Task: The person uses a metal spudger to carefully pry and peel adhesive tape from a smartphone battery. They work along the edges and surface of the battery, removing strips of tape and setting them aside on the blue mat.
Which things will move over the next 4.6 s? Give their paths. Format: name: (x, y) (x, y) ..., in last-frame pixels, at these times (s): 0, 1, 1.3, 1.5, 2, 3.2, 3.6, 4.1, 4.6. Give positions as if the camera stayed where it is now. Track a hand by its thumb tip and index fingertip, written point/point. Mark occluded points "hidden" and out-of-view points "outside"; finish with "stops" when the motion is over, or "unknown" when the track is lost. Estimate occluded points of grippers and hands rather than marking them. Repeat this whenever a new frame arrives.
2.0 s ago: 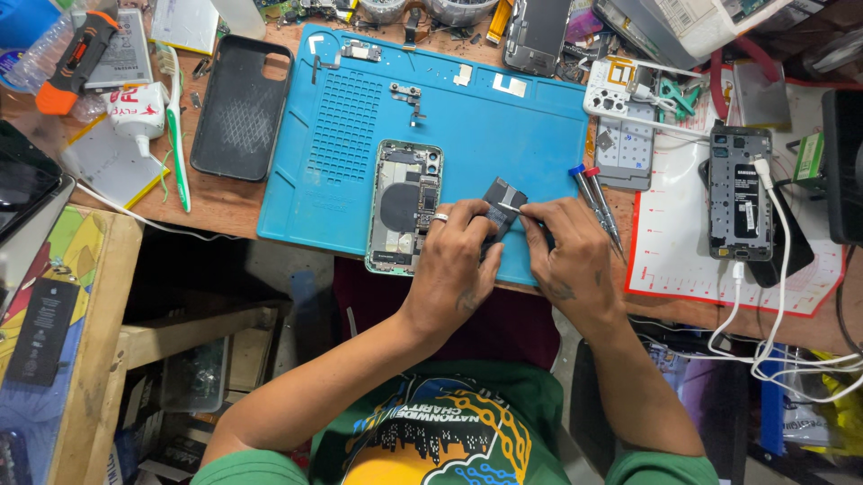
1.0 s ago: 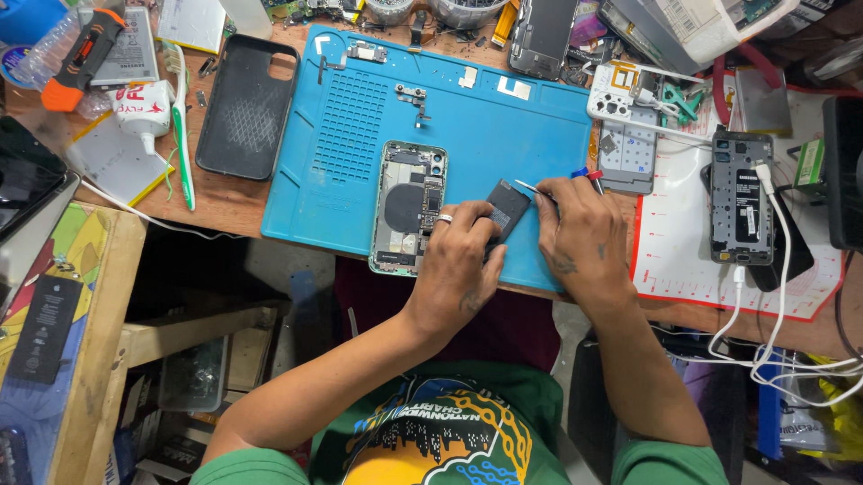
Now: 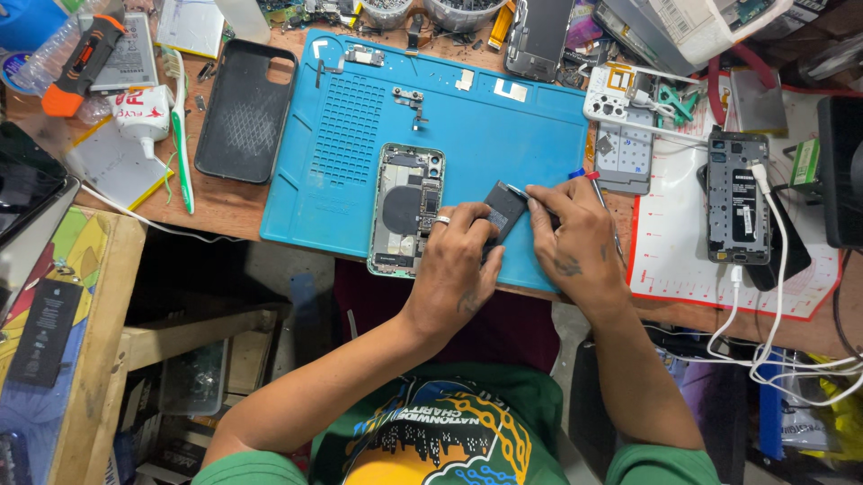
black smartphone battery: (499, 216) (502, 216) (510, 219) stops
thin metal spudger tool: (534, 201) (543, 202) (547, 207) (546, 209) (545, 205) (569, 212) (564, 209) stops
left hand: (499, 251)/(493, 238) (514, 243)/(493, 185) (524, 231)/(510, 208) (518, 234)/(506, 224) (519, 233)/(504, 227) (523, 243)/(523, 223) stops
right hand: (533, 204)/(530, 188) (537, 203)/(541, 193) (544, 213)/(550, 196) (545, 215)/(548, 197) (543, 208)/(550, 197) (553, 216)/(564, 205) (560, 216)/(563, 200) (549, 214)/(549, 196) (549, 217)/(546, 194)

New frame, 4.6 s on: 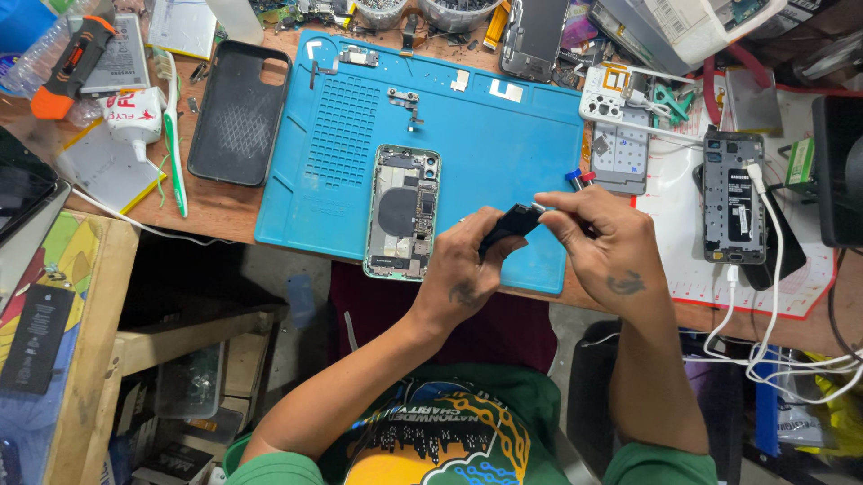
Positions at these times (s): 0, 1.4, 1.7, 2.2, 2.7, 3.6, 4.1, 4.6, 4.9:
black smartphone battery: (510, 225) (514, 232) (515, 236) (515, 250) (509, 241) (512, 243) (504, 249) stops
thin metal spudger tool: (556, 212) hidden (559, 263) (562, 255) (577, 232) (590, 241) (543, 228) stops
left hand: (522, 240)/(514, 227) (524, 246)/(520, 231) (524, 252)/(523, 237) (527, 260)/(522, 247) (531, 258)/(523, 226) (525, 260)/(514, 221) (516, 249)/(510, 219) stops
right hand: (546, 220)/(543, 197) (553, 214)/(546, 219) (557, 214)/(548, 221) (575, 202)/(570, 223) (536, 226)/(547, 220) (600, 225)/(568, 217) (544, 236)/(540, 212) (538, 232)/(544, 229) (538, 232)/(547, 231)

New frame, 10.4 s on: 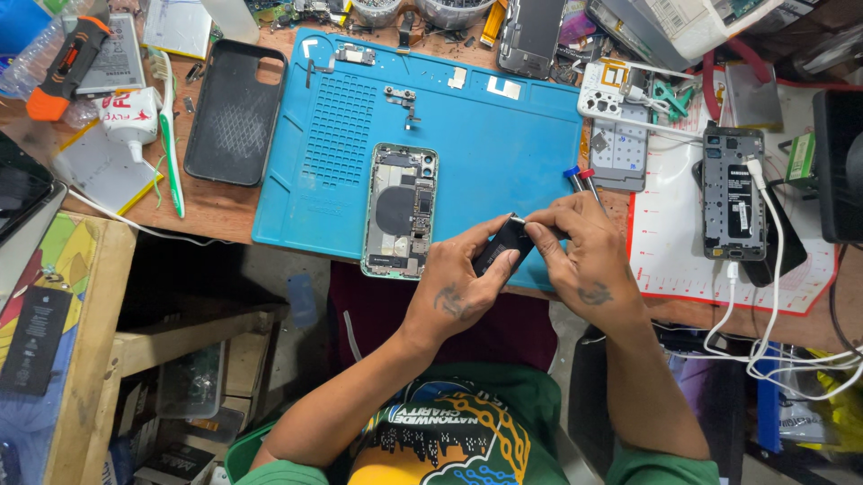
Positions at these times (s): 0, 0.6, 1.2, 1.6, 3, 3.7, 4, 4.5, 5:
black smartphone battery: (503, 247) (503, 247) (504, 249) (506, 248) (511, 228) (500, 236) stops
thin metal spudger tool: (537, 226) (538, 223) (540, 224) (548, 219) (551, 259) hidden hidden hidden hidden
left hand: (513, 253)/(515, 218) (515, 253)/(518, 217) (515, 253)/(517, 218) (514, 254)/(513, 220) (508, 237)/(507, 195) (516, 262)/(515, 260) (506, 265)/(514, 262) (506, 269)/(514, 260) (499, 263)/(496, 259)
right hand: (529, 228)/(530, 219) (532, 226)/(531, 211) (532, 228)/(525, 209) (543, 220)/(540, 208) (559, 268)/(524, 255) (526, 277)/(511, 272) (524, 276)/(514, 266) (526, 277)/(510, 260) (517, 276)/(500, 268)

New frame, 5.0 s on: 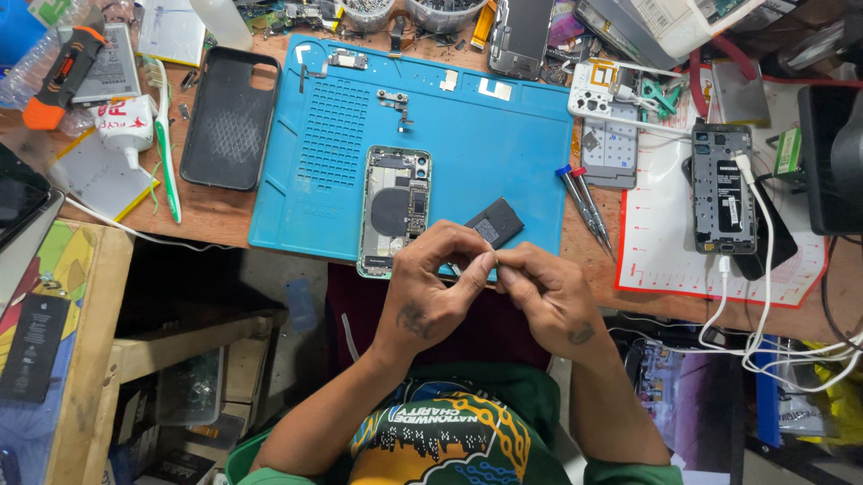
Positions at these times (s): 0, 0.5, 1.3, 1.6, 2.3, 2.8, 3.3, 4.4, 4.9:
black smartphone battery: (488, 226) (488, 226) (488, 226) (488, 226) (488, 226) (499, 222) (510, 237) (504, 239) (514, 240)
thin metal spudger tool: hidden hidden hidden hidden (566, 239) (552, 221) (559, 217) (537, 208) (568, 207)
left hand: (491, 260)/(488, 255) (492, 264)/(491, 253) (486, 278)/(494, 265) (480, 291)/(476, 284) (491, 331)/(482, 314) (502, 246)/(502, 199) (515, 258)/(511, 221) (511, 264)/(509, 218) (521, 265)/(511, 214)
right hand: (510, 272)/(493, 265) (500, 266)/(490, 254) (495, 282)/(484, 271) (494, 291)/(490, 280) (543, 232)/(539, 209) (527, 220)/(531, 200) (532, 208)/(540, 216) (523, 215)/(535, 214) (544, 212)/(546, 218)

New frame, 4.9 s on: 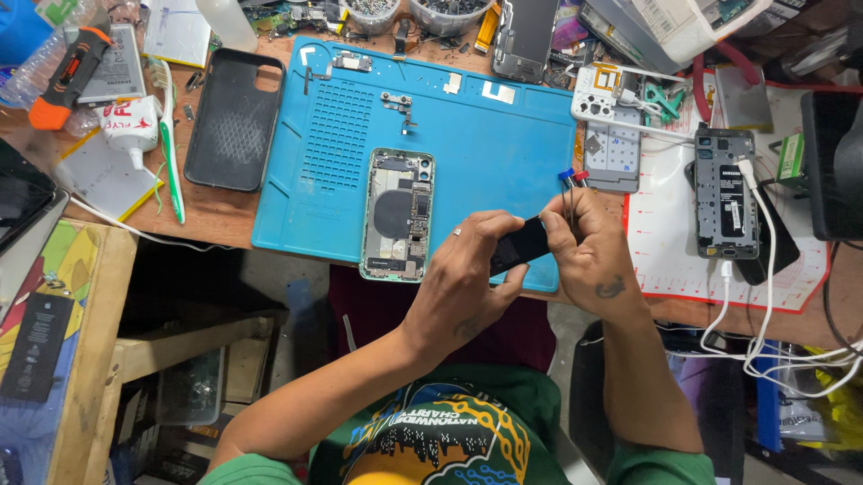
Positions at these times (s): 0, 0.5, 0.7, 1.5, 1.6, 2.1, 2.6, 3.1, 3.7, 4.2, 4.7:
black smartphone battery: (518, 245) (515, 248) (522, 253) (498, 237) (502, 243) (498, 249) stops
thin metal spudger tool: (570, 212) (583, 208) (586, 218) (565, 235) (572, 229) (546, 235) (538, 234) (539, 230) (542, 232) (547, 239) (541, 240)
left hand: (524, 269)/(514, 219) (526, 269)/(509, 216) (531, 279)/(521, 220) (502, 221)/(508, 216) (506, 230)/(515, 226) (503, 234)/(507, 237) stops
right hand: (546, 216)/(548, 222) (594, 214)/(587, 240) (554, 231)/(550, 220) (569, 254)/(548, 221) (578, 239)/(560, 203) (557, 250)/(548, 221) (553, 248)/(539, 228) (559, 242)/(542, 219) (551, 243)/(550, 226) (545, 247)/(551, 232) (548, 254)/(544, 236)

